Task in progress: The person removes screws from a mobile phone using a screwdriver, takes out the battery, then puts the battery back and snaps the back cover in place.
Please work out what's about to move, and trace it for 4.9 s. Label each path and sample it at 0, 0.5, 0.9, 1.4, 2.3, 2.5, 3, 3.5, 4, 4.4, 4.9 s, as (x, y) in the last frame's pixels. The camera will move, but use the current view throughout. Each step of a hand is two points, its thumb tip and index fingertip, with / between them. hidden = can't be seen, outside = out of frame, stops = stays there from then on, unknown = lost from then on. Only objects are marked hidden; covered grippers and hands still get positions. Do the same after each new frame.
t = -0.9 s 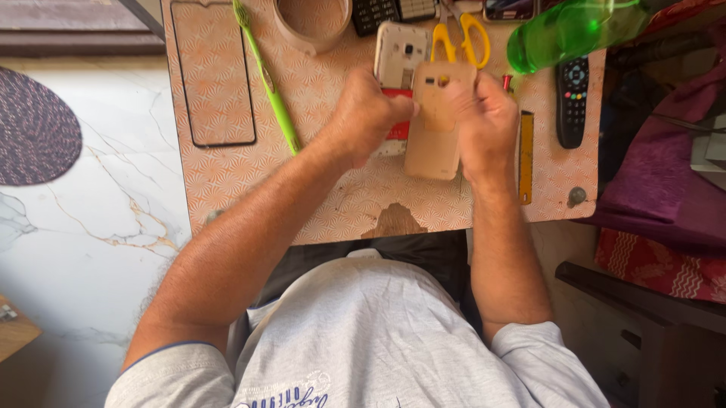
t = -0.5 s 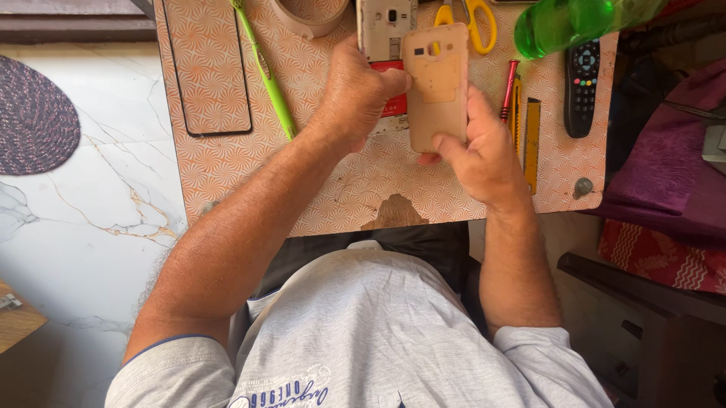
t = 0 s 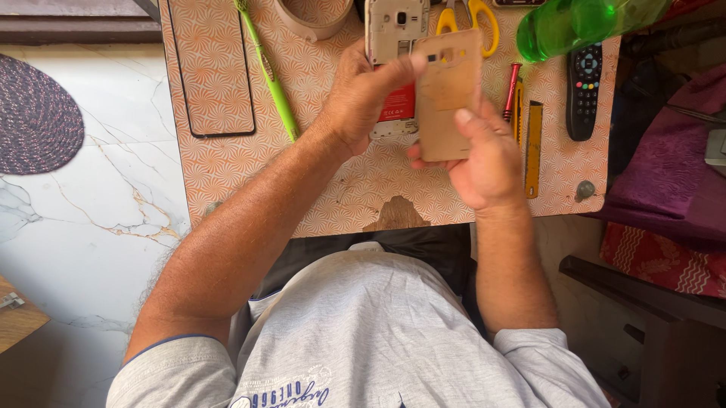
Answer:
gold smartphone: (395, 68) (402, 71) (409, 71) (407, 64) (439, 98) (441, 97) (435, 93) (439, 65) (429, 50) (424, 71) (421, 88)
gold phone back cover: (447, 95) (412, 74) (413, 72) (409, 66) (436, 103) (438, 101) (432, 97) (439, 65) (429, 50) (424, 71) (418, 90)
left hand: (413, 60)/(421, 43) (346, 26)/(428, 19) (366, 30)/(437, 29) (406, 57)/(432, 21) (423, 74)/(426, 63) (418, 76)/(421, 64) (415, 68)/(415, 61) (431, 74)/(430, 65) (433, 67)/(431, 78) (415, 46)/(419, 31) (402, 31)/(403, 41)
right hand: (463, 114)/(442, 88) (404, 113)/(433, 48) (386, 109)/(432, 51) (409, 105)/(456, 55) (467, 123)/(476, 114) (461, 125)/(472, 107) (465, 120)/(463, 112) (481, 103)/(463, 103) (442, 110)/(461, 75) (449, 112)/(445, 101) (446, 122)/(442, 129)

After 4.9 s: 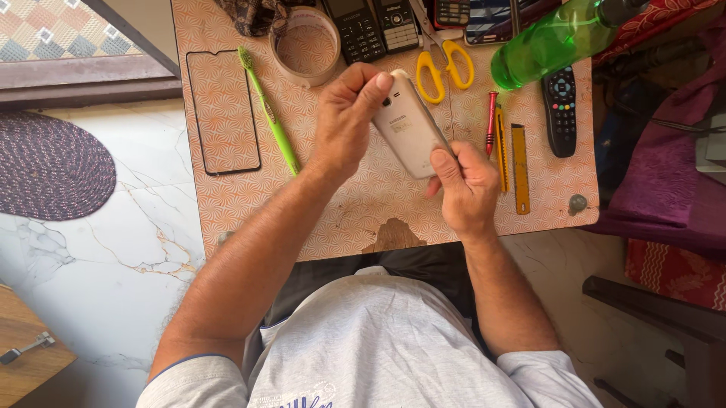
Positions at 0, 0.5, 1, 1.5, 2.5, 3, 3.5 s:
gold smartphone: (408, 125) (394, 125) (404, 121) (398, 130) (399, 136) (396, 138) (395, 141)
left hand: (386, 79)/(390, 86) (378, 85)/(396, 77) (389, 79)/(379, 108) (387, 89)/(375, 89) (377, 92)/(376, 97) (372, 91)/(376, 88) (376, 107)/(370, 91)
right hand: (433, 152)/(432, 159) (413, 158)/(418, 136) (419, 161)/(412, 156) (412, 169)/(425, 130) (415, 167)/(422, 138) (412, 169)/(419, 141) (414, 161)/(422, 141)

